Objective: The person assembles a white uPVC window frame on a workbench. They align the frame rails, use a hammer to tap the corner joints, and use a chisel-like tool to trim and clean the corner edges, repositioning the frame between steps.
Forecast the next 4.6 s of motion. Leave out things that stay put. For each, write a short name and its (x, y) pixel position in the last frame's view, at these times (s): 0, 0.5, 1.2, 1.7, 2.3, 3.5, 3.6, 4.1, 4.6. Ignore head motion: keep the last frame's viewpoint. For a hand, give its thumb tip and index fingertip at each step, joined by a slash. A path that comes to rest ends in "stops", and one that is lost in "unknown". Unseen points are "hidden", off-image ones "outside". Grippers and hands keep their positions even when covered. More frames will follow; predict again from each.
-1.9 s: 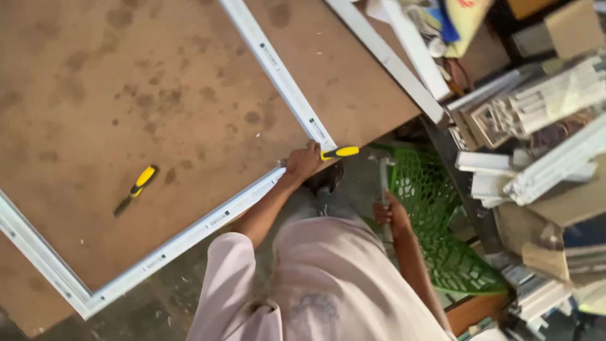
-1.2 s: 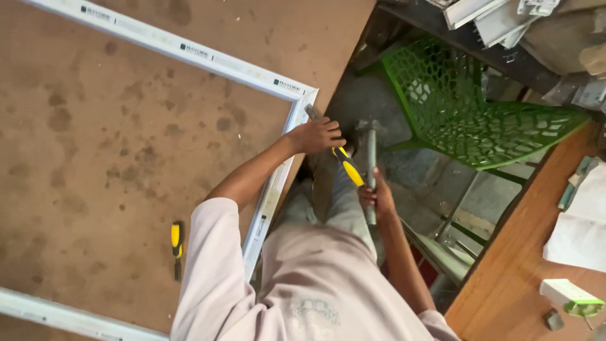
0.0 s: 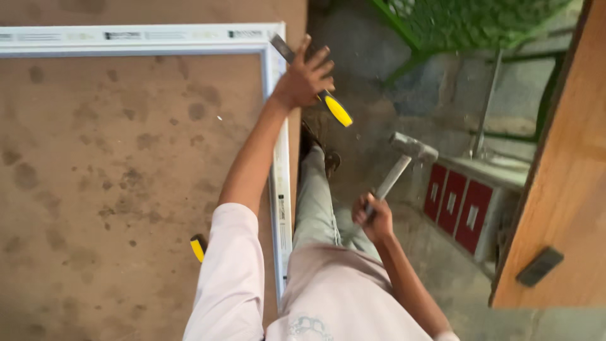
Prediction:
white uPVC window frame: (280, 189) (280, 189) (280, 189) (280, 189) (280, 189) (280, 189) (280, 189) (276, 211) (267, 237)
metal-handled hammer: (393, 175) (345, 187) (335, 185) (341, 194) (349, 203) (374, 192) (373, 178) outside outside
wide chisel with yellow and black handle: (314, 85) (316, 86) (309, 80) (315, 84) (314, 80) outside stops
left hand: (328, 93)/(331, 82) (332, 91)/(331, 80) (324, 89)/(328, 79) (330, 86)/(335, 82) (324, 93)/(334, 80) outside (211, 45)/(200, 40) (272, 245)/(277, 246) (245, 187)/(260, 178)
right hand: (372, 192)/(364, 201) (354, 167)/(346, 185) (334, 165)/(342, 185) (340, 176)/(348, 192) (354, 182)/(359, 201) (369, 166)/(376, 176) (364, 148)/(367, 156) outside (118, 69)/(103, 17)

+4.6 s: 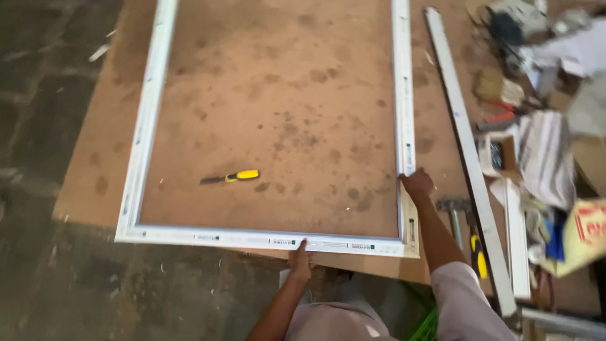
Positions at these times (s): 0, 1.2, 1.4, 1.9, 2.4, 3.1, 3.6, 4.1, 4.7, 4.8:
white uPVC window frame: (265, 241) (285, 239) (255, 233) (243, 240) (237, 229) (257, 250) (257, 244) (259, 244) stops
left hand: (307, 228)/(307, 236) (115, 250)/(129, 239) (108, 229)/(109, 224) (139, 218)/(123, 219) (148, 196)/(121, 188) (164, 218)/(138, 212) (163, 209)/(130, 201) stops
right hand: (391, 169)/(418, 168) (185, 288)/(184, 277) (287, 248)/(288, 218) (293, 245)/(294, 218) (278, 235)/(284, 220) (299, 256)/(303, 241) (293, 252)/(297, 237) stops

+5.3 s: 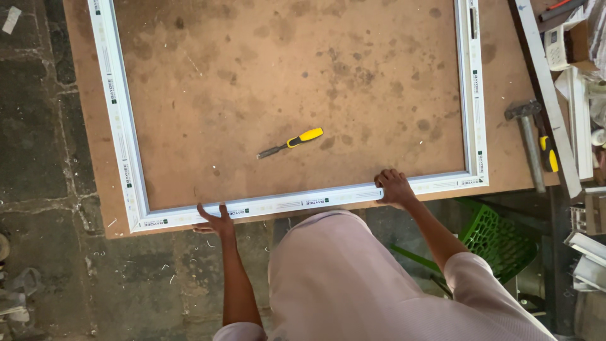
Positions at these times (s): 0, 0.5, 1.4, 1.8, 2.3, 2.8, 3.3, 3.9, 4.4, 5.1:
white uPVC window frame: (311, 200) (312, 201) (315, 197) (297, 191) (297, 191) (297, 191) (297, 191) (335, 187) (345, 187) (357, 183)
narrow chisel with yellow and black handle: (291, 143) (291, 143) (291, 143) (289, 146) (289, 147) (272, 186) (215, 185) (203, 168) (201, 171) (194, 173)
left hand: (222, 195)/(188, 197) (221, 194)/(189, 196) (221, 193)/(187, 198) (238, 204)/(208, 205) (241, 210)/(214, 209) (134, 216)/(109, 226) (122, 225)/(116, 225) (145, 144)/(131, 148) (149, 141)/(138, 147) (150, 139)/(139, 145)
right hand: (375, 200)/(376, 183) (376, 202)/(376, 183) (323, 151)/(318, 129) (295, 154)/(285, 140) (293, 155)/(290, 141) (275, 198)/(271, 189) (215, 190)/(212, 180) (196, 170)/(188, 169) (193, 170)/(181, 171) (187, 171)/(177, 172)

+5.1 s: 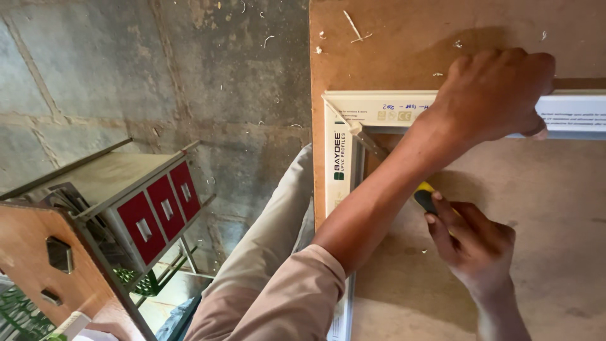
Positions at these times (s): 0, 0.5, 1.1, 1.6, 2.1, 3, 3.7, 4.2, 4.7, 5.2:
white uPVC window frame: (343, 313) (343, 321) (343, 318) (344, 324) (346, 323) (347, 320) (347, 310) (345, 306) (344, 311) (343, 298)
narrow chisel with yellow and black handle: (417, 188) (410, 187) (383, 151) (418, 193) (419, 193) (411, 191) (397, 182) (389, 172) (447, 184) (463, 169)
left hand: (537, 126)/(535, 88) (538, 118)/(542, 90) (535, 111)/(536, 103) (555, 116)/(553, 113) (557, 112)/(556, 106) (550, 120)/(558, 112) (547, 123)/(549, 117) (539, 118)/(543, 112) (531, 124)/(543, 96) (353, 122)/(351, 111)
right hand: (431, 213)/(436, 198) (422, 217)/(426, 203) (413, 196)/(419, 181) (443, 227)/(449, 219) (440, 225)/(447, 217) (431, 221)/(440, 222) (419, 223)/(430, 219) (415, 216)/(427, 215) (449, 211)/(469, 204) (462, 200)/(488, 184)

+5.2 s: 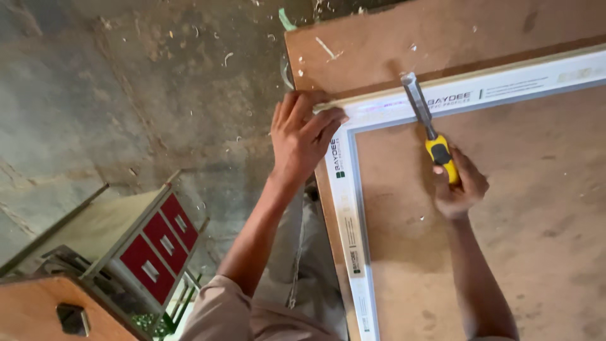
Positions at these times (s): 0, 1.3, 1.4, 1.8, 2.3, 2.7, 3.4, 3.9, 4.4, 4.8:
white uPVC window frame: (358, 275) (342, 250) (342, 250) (342, 250) (338, 249) (342, 246) (557, 157) outside outside outside
narrow chisel with yellow and black handle: (433, 137) (464, 171) (465, 206) (509, 224) stops
left hand: (337, 121)/(334, 112) (349, 197)/(355, 159) (350, 233)/(361, 206) (340, 271)/(349, 248) (365, 288)/(360, 254) (386, 288)/(361, 249) outside/(399, 299) (338, 180)/(316, 129) (359, 156)/(354, 115) (322, 139)/(306, 134)
right hand: (437, 163)/(455, 146) (449, 192)/(461, 184) (439, 218)/(463, 216) outside outside outside (363, 338)/(343, 339) outside outside outside

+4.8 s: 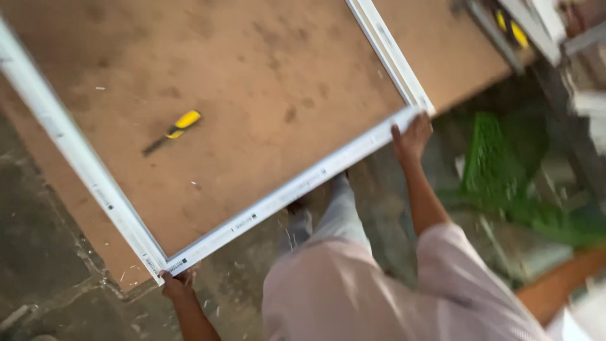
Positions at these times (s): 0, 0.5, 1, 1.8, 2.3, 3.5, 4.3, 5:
white uPVC window frame: (71, 142) (88, 158) (52, 133) outside outside outside (325, 142) (300, 171)
left hand: (155, 265)/(173, 263) (151, 255)/(163, 251) (252, 200)/(269, 199) (236, 173)/(237, 180) (229, 274)/(230, 278) (114, 250)/(89, 263) (298, 171)/(280, 159) (263, 189)/(255, 175)
right hand: (386, 118)/(422, 100) (401, 113)/(430, 97) (397, 113)/(424, 112) (309, 174)/(332, 182) (280, 135)/(271, 124) (276, 165)/(271, 138) (409, 100)/(440, 71) (389, 98)/(405, 69)

